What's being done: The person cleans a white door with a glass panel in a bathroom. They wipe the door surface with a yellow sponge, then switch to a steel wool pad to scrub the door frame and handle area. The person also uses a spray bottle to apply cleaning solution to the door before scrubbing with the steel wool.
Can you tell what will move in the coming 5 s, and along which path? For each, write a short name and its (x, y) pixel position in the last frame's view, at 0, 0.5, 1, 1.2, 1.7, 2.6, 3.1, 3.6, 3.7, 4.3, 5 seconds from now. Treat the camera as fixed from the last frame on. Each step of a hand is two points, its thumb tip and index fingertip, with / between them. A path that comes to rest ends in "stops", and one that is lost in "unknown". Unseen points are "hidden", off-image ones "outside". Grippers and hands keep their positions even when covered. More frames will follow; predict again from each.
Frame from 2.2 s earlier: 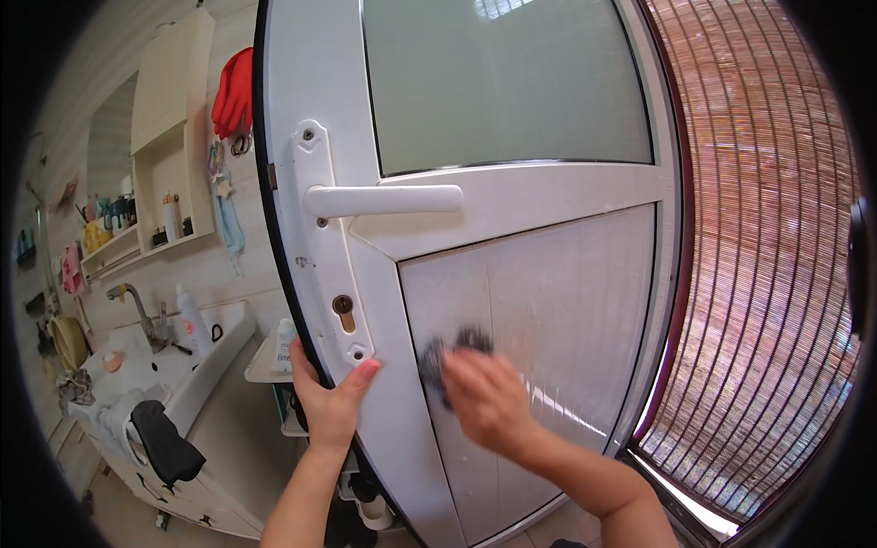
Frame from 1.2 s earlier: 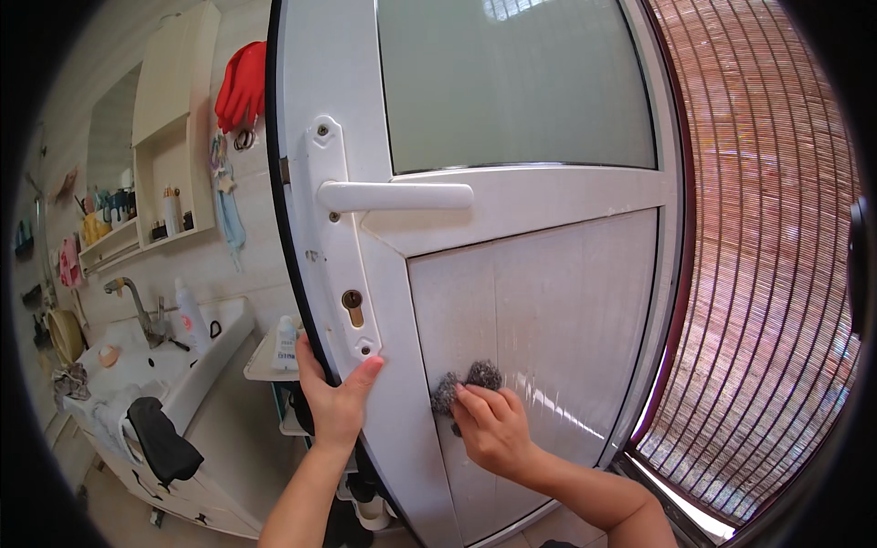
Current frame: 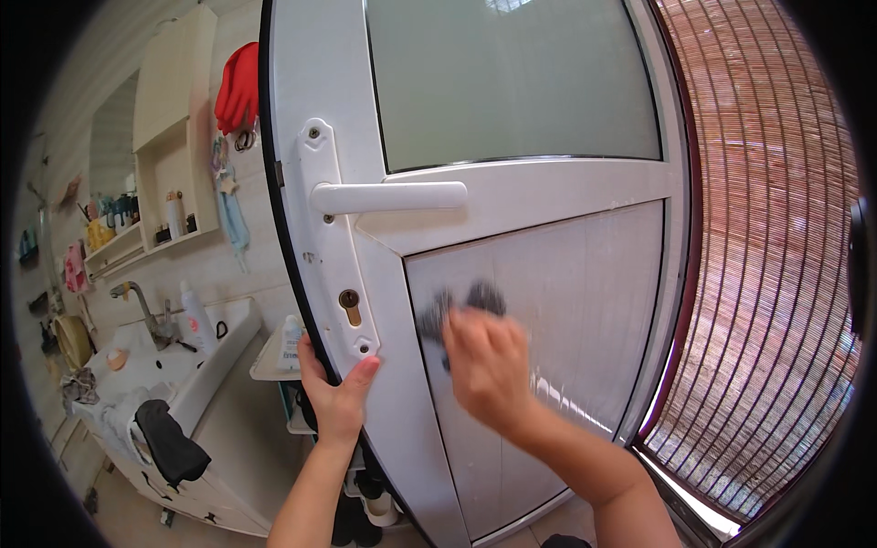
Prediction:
steel wool pad: (460, 314) (463, 367) (482, 369) (490, 291) (492, 259) (501, 267) (483, 304) (484, 357) (484, 329) (452, 279) (450, 264)
right hand: (453, 348)/(447, 332) (458, 390)/(451, 373) (481, 374)/(473, 357) (490, 318)/(483, 296) (490, 292)/(486, 268) (494, 299)/(489, 281) (477, 331)/(474, 312) (480, 366)/(476, 348) (477, 347)/(474, 326) (444, 323)/(439, 300) (447, 302)/(440, 285)

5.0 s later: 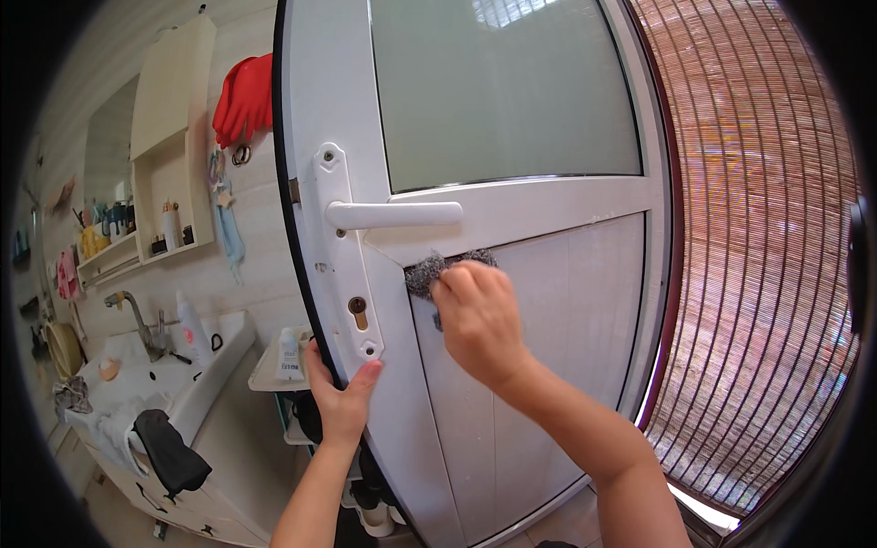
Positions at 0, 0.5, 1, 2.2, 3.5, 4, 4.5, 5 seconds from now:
steel wool pad: (447, 275) (446, 287) (454, 338) (452, 412) (467, 419) (449, 379) (494, 328) (500, 287)
left hand: (375, 360)/(323, 334) (374, 357)/(326, 330) (378, 358)/(332, 326) (362, 349)/(325, 323) (358, 345)/(318, 323) (354, 347)/(313, 324) (351, 351)/(311, 327) (346, 354)/(305, 331)
right hand: (445, 311)/(438, 295) (444, 330)/(437, 311) (448, 360)/(441, 347) (453, 427)/(438, 414) (473, 421)/(460, 415) (447, 389)/(441, 376) (488, 336)/(489, 334) (501, 307)/(495, 296)

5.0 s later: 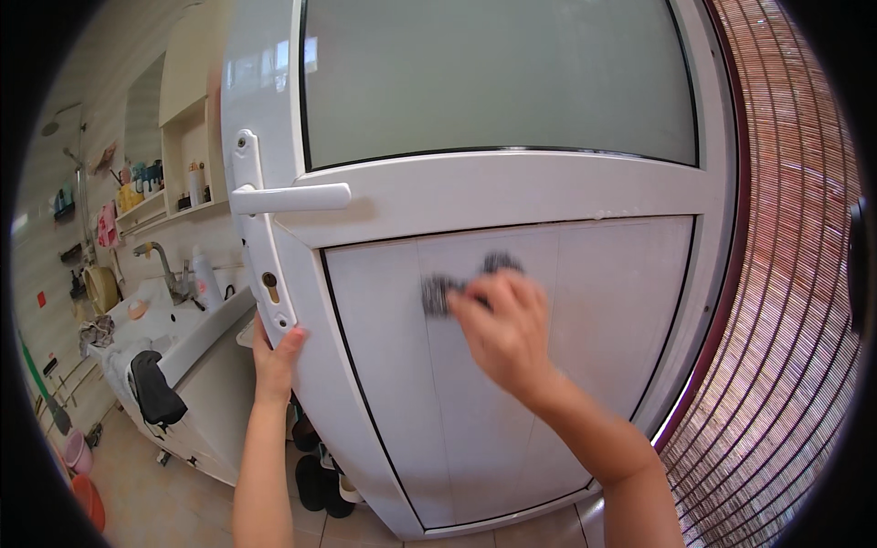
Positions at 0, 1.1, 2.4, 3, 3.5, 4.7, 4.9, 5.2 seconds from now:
steel wool pad: (471, 285) (459, 321) (408, 267) (487, 253) (539, 248) (427, 349) (456, 285) (440, 439)
right hand: (471, 309)/(460, 296) (452, 329)/(443, 319) (405, 279)/(399, 274) (461, 269)/(456, 258) (522, 262)/(520, 253) (420, 371)/(410, 364) (437, 318)/(432, 317) (440, 448)/(432, 448)

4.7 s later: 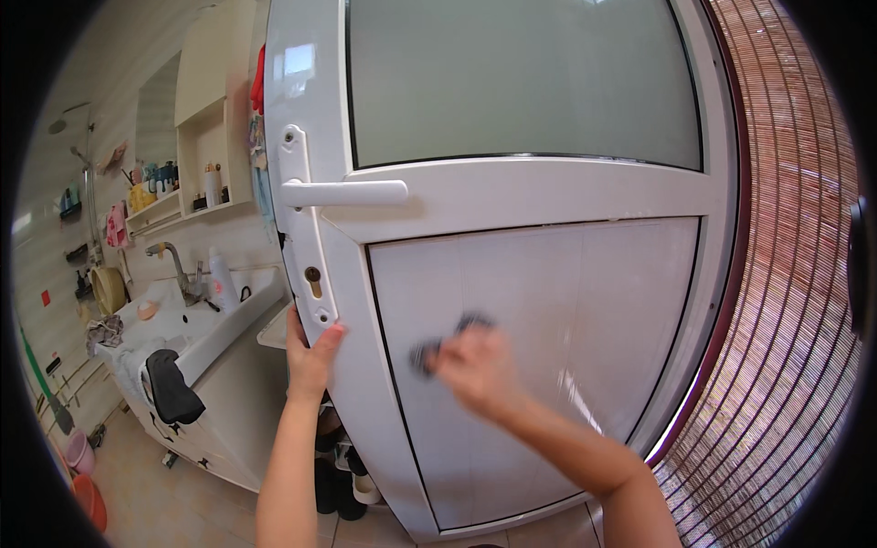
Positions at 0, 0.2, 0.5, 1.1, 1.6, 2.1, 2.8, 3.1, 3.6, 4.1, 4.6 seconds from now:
steel wool pad: (451, 344) (478, 282) (459, 434) (458, 347) (436, 319) (438, 328) (494, 392) (510, 412) (527, 469) (460, 372) (444, 291)
left hand: (333, 326)/(311, 299) (327, 327)/(305, 300) (329, 324)/(308, 296) (322, 321)/(296, 296) (339, 315)/(318, 294) (347, 308)/(328, 291) (343, 304)/(327, 286) (327, 310)/(297, 286) (542, 490)/(517, 449) (464, 386)/(458, 370) (468, 335)/(469, 306)
right hand: (443, 366)/(435, 359) (460, 314)/(457, 311) (459, 444)/(452, 444) (445, 361)/(442, 364) (420, 339)/(418, 340) (428, 344)/(420, 340) (493, 416)/(479, 408) (509, 430)/(500, 418) (541, 467)/(529, 454) (558, 459)/(563, 442) (617, 414)/(639, 392)

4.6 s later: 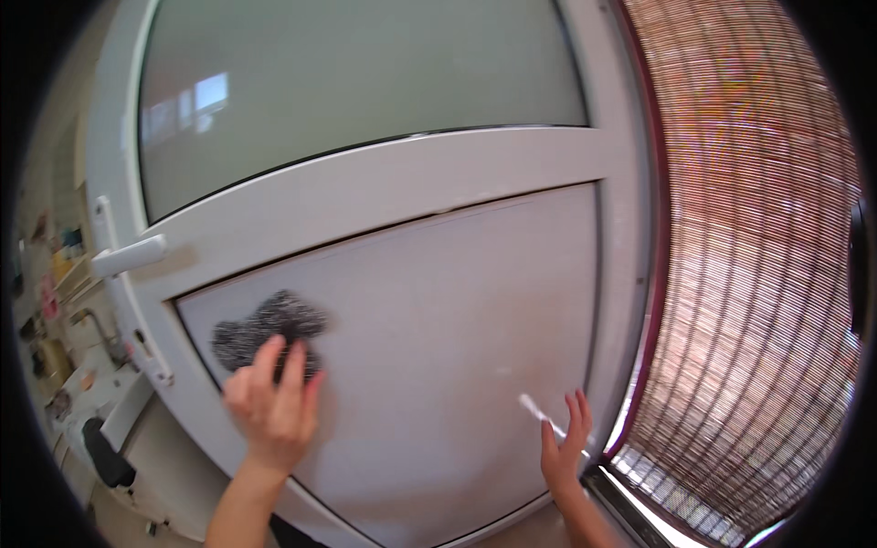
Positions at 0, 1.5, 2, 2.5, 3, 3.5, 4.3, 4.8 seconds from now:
steel wool pad: (270, 336) (317, 284) (307, 274) (296, 279) (370, 276) (372, 267) (253, 283) (264, 287)
left hand: (312, 378)/(297, 350) (340, 298)/(333, 287) (335, 286)/(325, 278) (319, 298)/(318, 280) (398, 303)/(398, 271) (394, 288)/(400, 263) (261, 304)/(255, 287) (278, 309)/(269, 296)

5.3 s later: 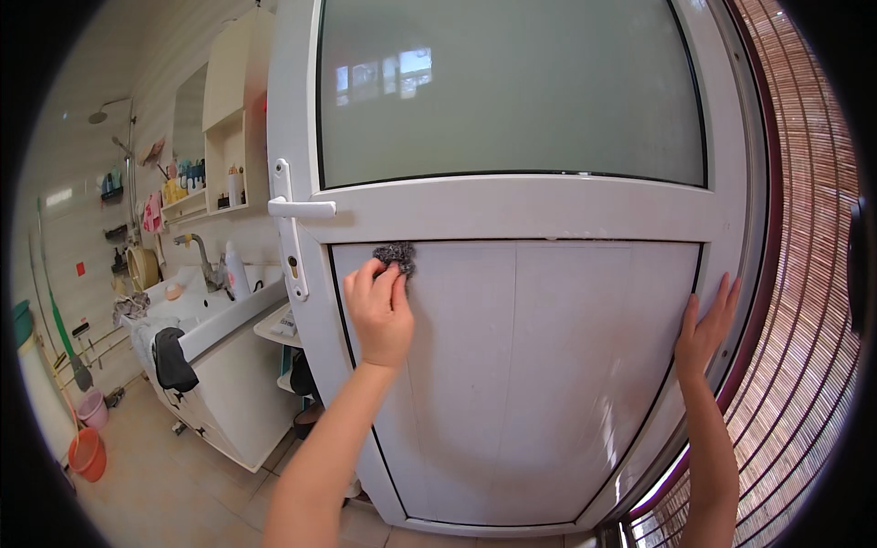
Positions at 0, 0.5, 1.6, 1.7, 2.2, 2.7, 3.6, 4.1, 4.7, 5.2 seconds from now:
steel wool pad: (392, 260) (407, 262) (435, 327) (445, 270) (450, 254) (419, 257) (394, 265) (393, 257) (360, 259) (353, 267)
left hand: (401, 278)/(398, 269) (418, 282)/(417, 272) (444, 337)/(444, 327) (454, 286)/(453, 274) (454, 266)/(453, 255) (425, 273)/(423, 261) (403, 281)/(397, 268) (400, 273)/(397, 261) (369, 271)/(364, 260) (363, 276)/(356, 267)

